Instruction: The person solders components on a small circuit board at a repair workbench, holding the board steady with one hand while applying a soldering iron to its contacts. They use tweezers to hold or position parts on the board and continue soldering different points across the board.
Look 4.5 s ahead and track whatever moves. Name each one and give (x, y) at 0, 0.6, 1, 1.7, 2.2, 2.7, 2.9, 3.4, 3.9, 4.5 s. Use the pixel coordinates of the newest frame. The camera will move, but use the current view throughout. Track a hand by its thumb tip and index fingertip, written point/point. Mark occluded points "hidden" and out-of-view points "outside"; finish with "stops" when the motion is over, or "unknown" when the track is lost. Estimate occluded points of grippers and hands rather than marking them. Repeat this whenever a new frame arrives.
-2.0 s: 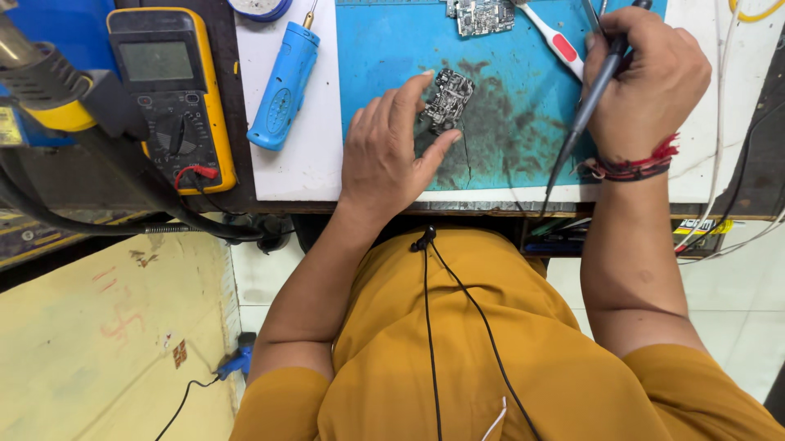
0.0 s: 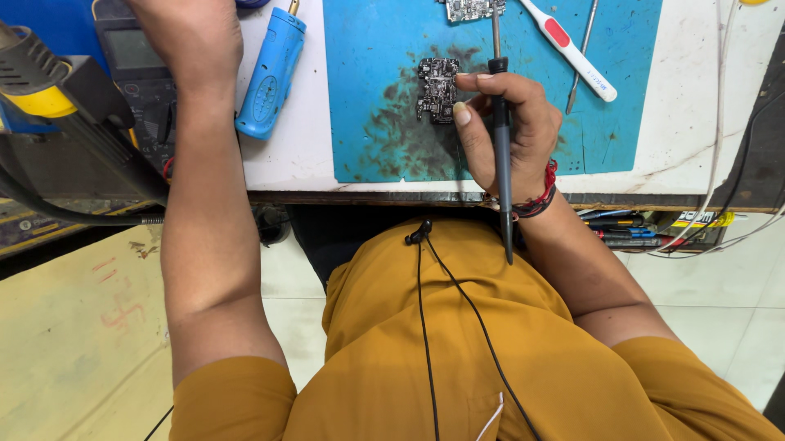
dark gray soldering iron: (502, 132) (526, 130) (571, 115) (554, 125) (547, 127) (545, 128) (541, 130) (537, 130) (539, 129) (477, 122)
metal tweezers: hidden (232, 6) (360, 76) (383, 96) (365, 84) (374, 86) (376, 86) (380, 85) (374, 82) (364, 78)
right hand: (463, 104)/(484, 81) (495, 101)/(529, 61) (509, 94)/(514, 86) (497, 100)/(503, 101) (495, 104)/(501, 105) (490, 103)/(499, 103) (486, 107)/(493, 105) (481, 107)/(487, 105) (485, 103)/(489, 94) (432, 127)/(468, 67)

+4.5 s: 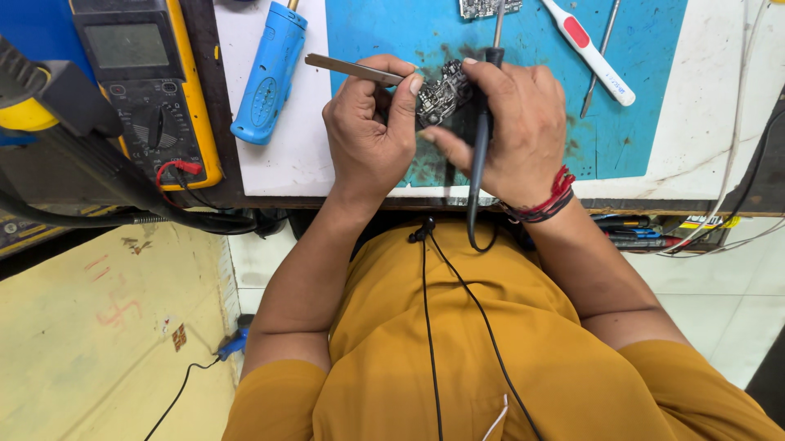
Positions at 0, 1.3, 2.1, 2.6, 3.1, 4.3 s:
dark gray soldering iron: (485, 120) (537, 148) stops
metal tweezers: (367, 72) (384, 77) stops
right hand: (437, 124)/(477, 62) (479, 116)/(488, 114) stops

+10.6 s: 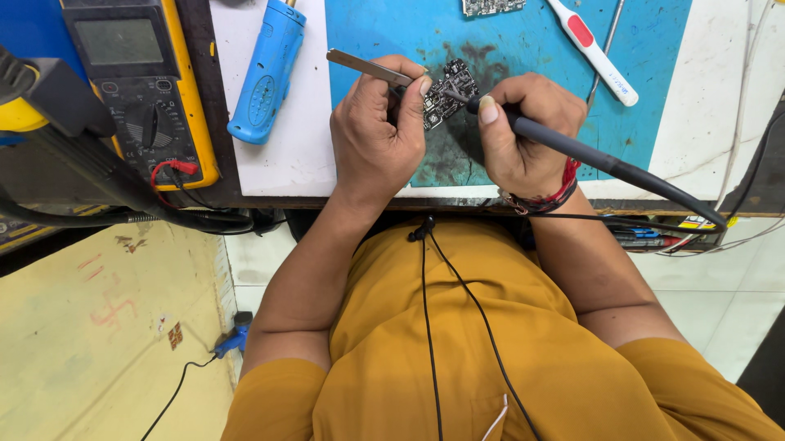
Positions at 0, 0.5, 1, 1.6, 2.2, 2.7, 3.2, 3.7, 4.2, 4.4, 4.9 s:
dark gray soldering iron: (538, 135) (538, 133) (538, 134) (536, 135) (544, 136) (539, 134) (538, 135) (536, 120) (552, 118) (552, 116) (491, 118)
right hand: (485, 98)/(495, 106) (486, 97)/(497, 105) (487, 98)/(497, 106) (485, 97)/(496, 107) (489, 98)/(500, 109) (487, 97)/(498, 105) (487, 97)/(498, 105) (493, 92)/(518, 70) (503, 91)/(511, 86) (500, 90)/(507, 79) (458, 89)/(469, 71)

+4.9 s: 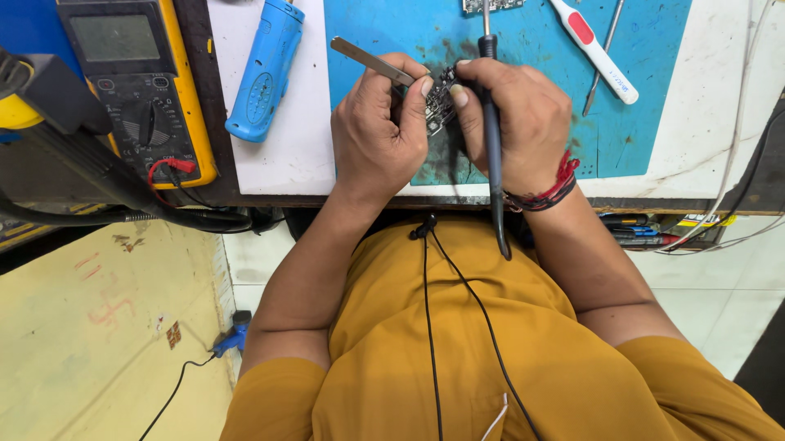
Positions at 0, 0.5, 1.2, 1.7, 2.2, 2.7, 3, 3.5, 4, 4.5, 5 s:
dark gray soldering iron: (491, 116) (529, 104) (561, 116) (553, 128) (548, 130) (539, 131) stops
right hand: (457, 87)/(468, 69) (494, 90)/(526, 31) (524, 93)/(522, 89) (511, 104)/(515, 109) (504, 105)/(510, 113) (492, 105)/(501, 115) stops

